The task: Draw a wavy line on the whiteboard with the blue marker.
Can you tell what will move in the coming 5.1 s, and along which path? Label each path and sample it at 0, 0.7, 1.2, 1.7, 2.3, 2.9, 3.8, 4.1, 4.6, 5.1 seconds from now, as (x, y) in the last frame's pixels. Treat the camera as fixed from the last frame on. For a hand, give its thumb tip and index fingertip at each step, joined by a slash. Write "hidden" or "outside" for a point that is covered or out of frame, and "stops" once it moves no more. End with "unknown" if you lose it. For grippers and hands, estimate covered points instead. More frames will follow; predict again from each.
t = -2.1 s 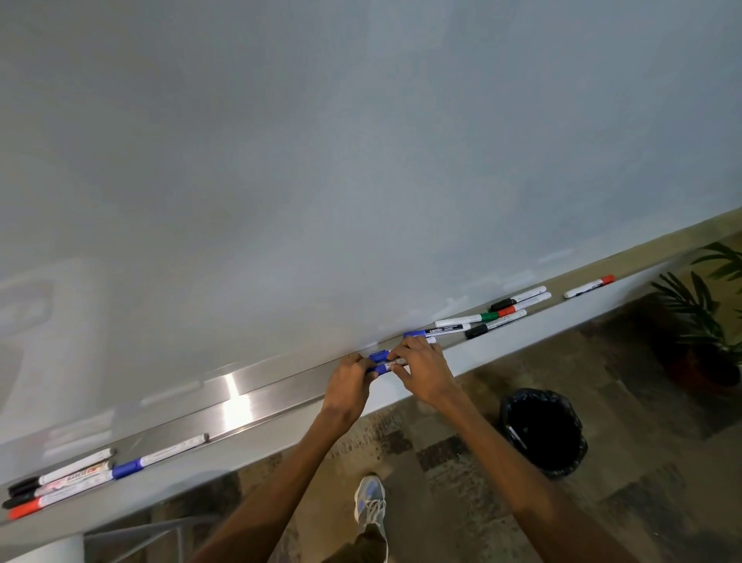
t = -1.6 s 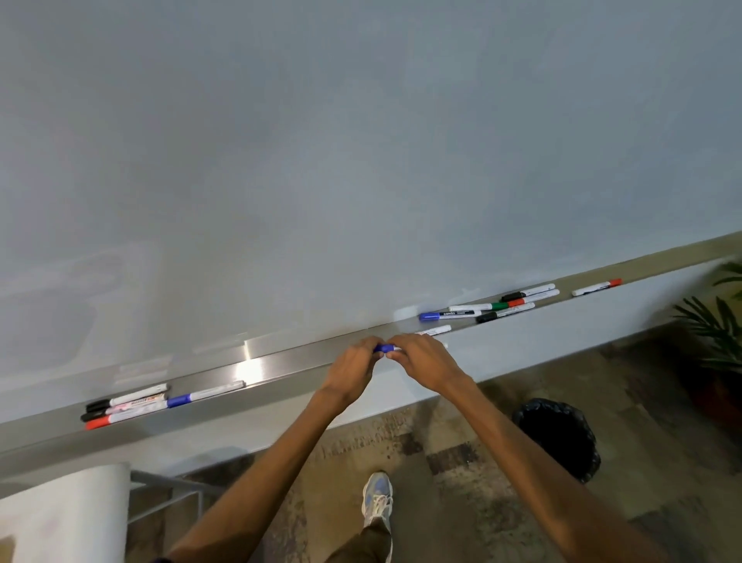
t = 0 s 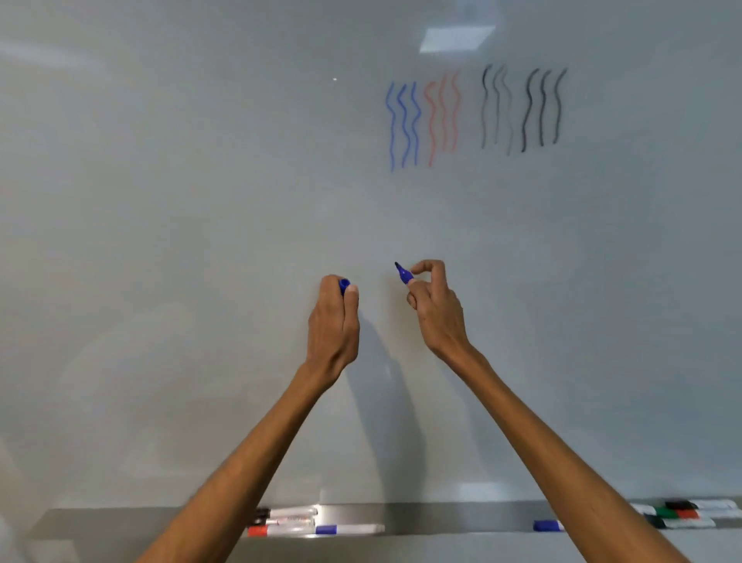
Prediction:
blue marker with red-printed white barrel: (413, 282) (380, 127) (396, 126) (392, 170) (387, 181) (382, 146) (372, 127) (381, 171) (384, 198) (408, 283)
blue marker cap: (344, 284) (333, 186) (324, 109) (325, 114) (327, 125) (327, 132) (328, 142) (327, 145) (329, 154) (335, 284)
left hand: (346, 286)/(347, 301) (328, 107)/(316, 77) (321, 119)/(302, 74) (319, 124)/(304, 80) (320, 135)/(306, 93) (324, 142)/(306, 100) (324, 151)/(307, 111) (325, 153)/(308, 113) (326, 161)/(311, 128) (335, 295)/(335, 269)
right hand: (415, 282)/(412, 276) (353, 120)/(370, 106) (376, 96)/(383, 98) (374, 146)/(378, 153) (359, 150)/(376, 157) (349, 127)/(359, 132) (341, 103)/(350, 103) (350, 147)/(355, 151) (354, 179)/(360, 180) (377, 276)/(377, 271)

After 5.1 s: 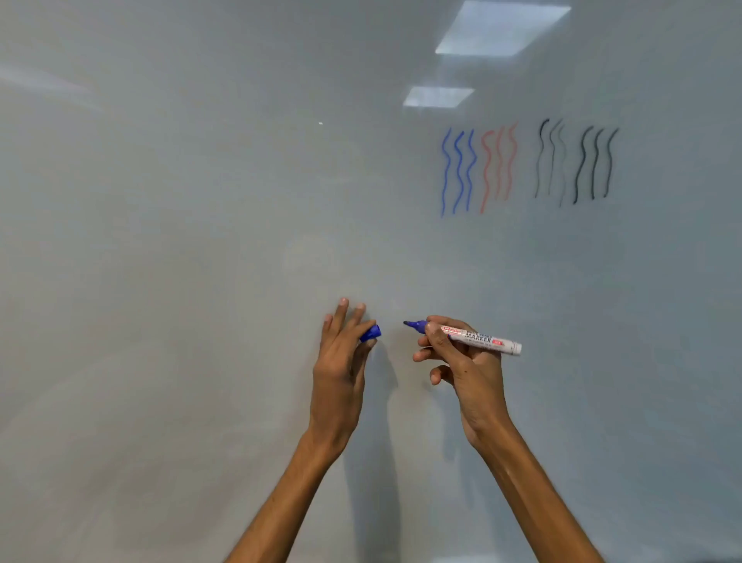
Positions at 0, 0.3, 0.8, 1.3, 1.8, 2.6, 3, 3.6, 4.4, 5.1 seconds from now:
blue marker with red-printed white barrel: (466, 337) (471, 399) (478, 466) (512, 526) outside outside outside outside hidden hidden
blue marker cap: (371, 333) (388, 408) (428, 477) (465, 528) outside outside outside outside hidden hidden
left hand: (370, 346)/(371, 316) (390, 416)/(394, 395) (432, 482)/(442, 467) (459, 532)/(472, 520) outside outside outside outside outside outside
right hand: (430, 327)/(426, 322) (441, 388)/(431, 394) (449, 461)/(442, 469) (477, 509)/(475, 531) outside outside outside outside outside outside

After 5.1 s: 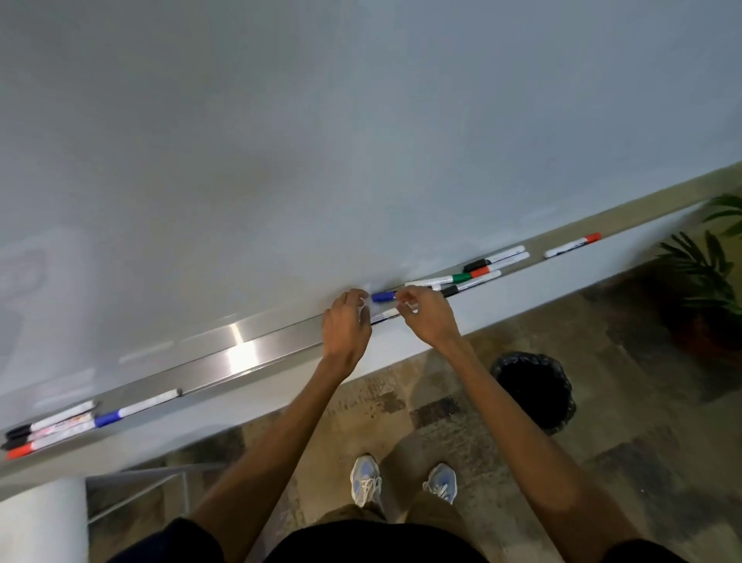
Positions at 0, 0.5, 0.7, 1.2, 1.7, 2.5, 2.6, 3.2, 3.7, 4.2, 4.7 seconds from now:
blue marker with black-labelled white barrel: (386, 315) (368, 321) (364, 322) (364, 336) (367, 402) (178, 316) (83, 287) hidden hidden hidden hidden
blue marker cap: (351, 327) (353, 327) (345, 326) (342, 334) (337, 400) (23, 381) outside hidden hidden hidden hidden
left hand: (362, 309)/(366, 297) (350, 327)/(351, 320) (342, 330)/(343, 322) (338, 332)/(335, 345) (328, 399)/(326, 414) (17, 394)/(64, 374) outside unknown
right hand: (399, 305)/(398, 296) (363, 322)/(361, 320) (353, 326)/(354, 316) (344, 342)/(350, 327) (336, 407)/(358, 397) (145, 333)/(138, 305) (22, 298)/(12, 266) unknown

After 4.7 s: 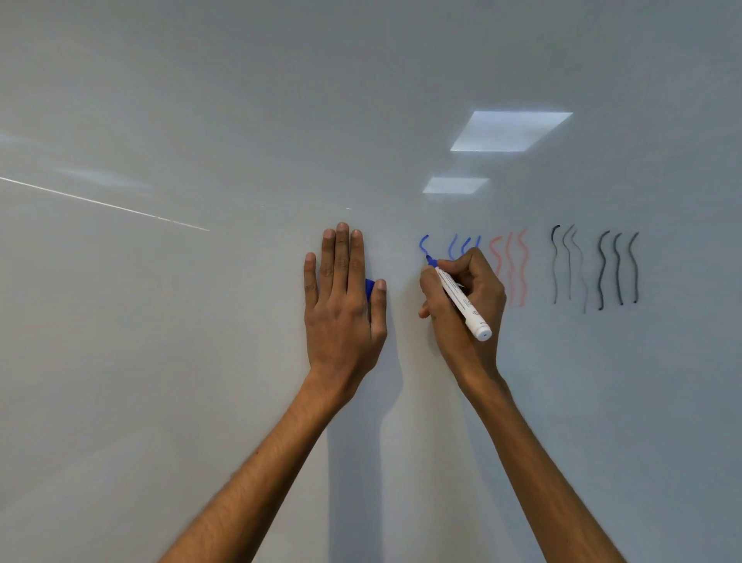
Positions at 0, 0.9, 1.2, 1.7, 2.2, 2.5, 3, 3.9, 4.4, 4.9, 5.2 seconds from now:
blue marker with black-labelled white barrel: (459, 298) (475, 343) (481, 283) (448, 278) (454, 323) (458, 350) (466, 352) (434, 302) (439, 358) (452, 376) (459, 397)
blue marker cap: (369, 287) (363, 294) (363, 288) (352, 287) (350, 293) (352, 299) (355, 299) (339, 300) (343, 308) (353, 315) hidden
left hand: (374, 278)/(347, 233) (373, 282)/(347, 236) (373, 283)/(347, 236) (375, 285)/(347, 238) (375, 287)/(347, 240) (373, 286)/(347, 241) (373, 289)/(347, 242) (374, 291)/(350, 246) (373, 293)/(349, 249) (374, 298)/(361, 272) (368, 325)/(367, 309)
right hand: (428, 266)/(442, 276) (439, 312)/(453, 323) (447, 253)/(461, 263) (416, 251)/(429, 260) (419, 294)/(433, 307) (424, 318)/(440, 331) (430, 318)/(445, 331) (403, 272)/(414, 280) (407, 324)/(420, 339) (416, 345)/(427, 350) (447, 351)/(448, 365)

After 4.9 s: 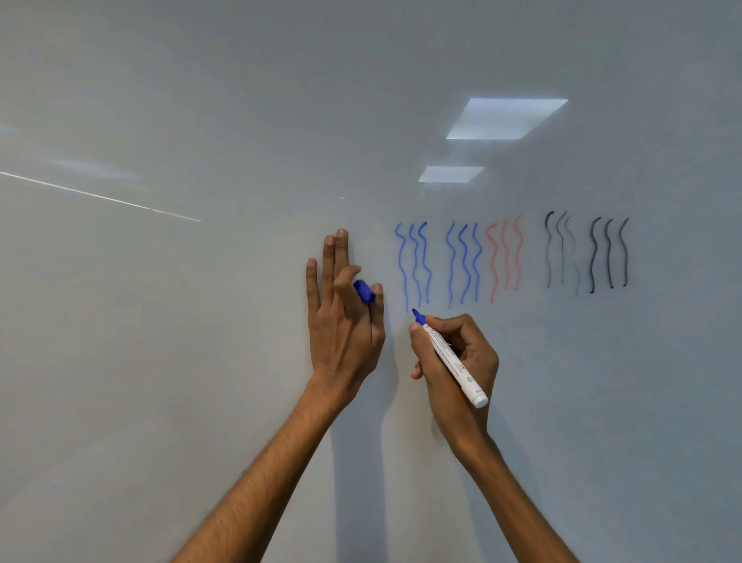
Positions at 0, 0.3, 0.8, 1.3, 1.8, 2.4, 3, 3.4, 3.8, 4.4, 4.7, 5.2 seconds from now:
blue marker with black-labelled white barrel: (450, 358) (457, 377) (526, 474) outside outside outside outside hidden hidden hidden hidden hidden
left hand: (374, 284)/(362, 259) (369, 310)/(367, 295) (386, 417)/(381, 386) outside/(425, 544) outside outside unknown
right hand: (415, 328)/(426, 333) (445, 334)/(447, 346) (497, 428)/(508, 439) outside outside outside outside unknown

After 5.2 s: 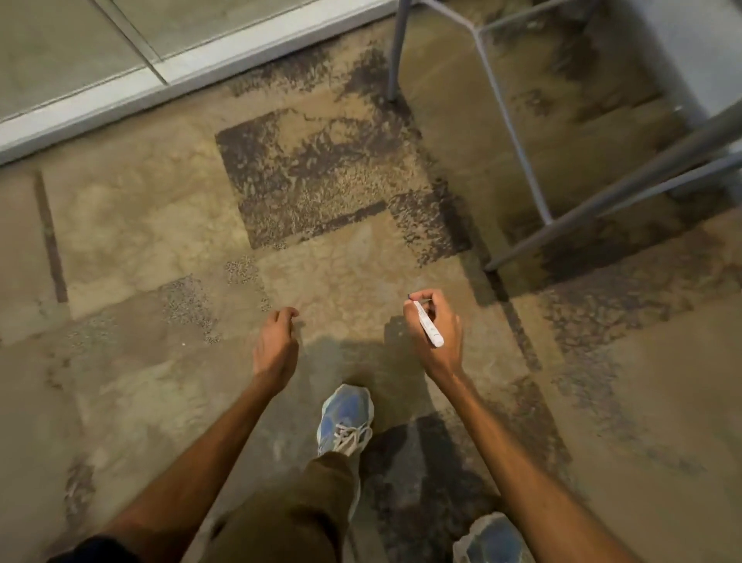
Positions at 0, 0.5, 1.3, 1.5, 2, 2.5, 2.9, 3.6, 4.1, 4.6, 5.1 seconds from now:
blue marker with black-labelled white barrel: (427, 323) (394, 326) outside hidden hidden hidden hidden hidden hidden hidden hidden
blue marker cap: (289, 325) (292, 315) (615, 255) hidden hidden hidden hidden hidden hidden hidden hidden
left hand: (289, 328)/(296, 317) (291, 325)/(290, 318) (560, 291)/(546, 262) unknown
right hand: (411, 303)/(411, 304) (383, 311)/(381, 310) outside unknown

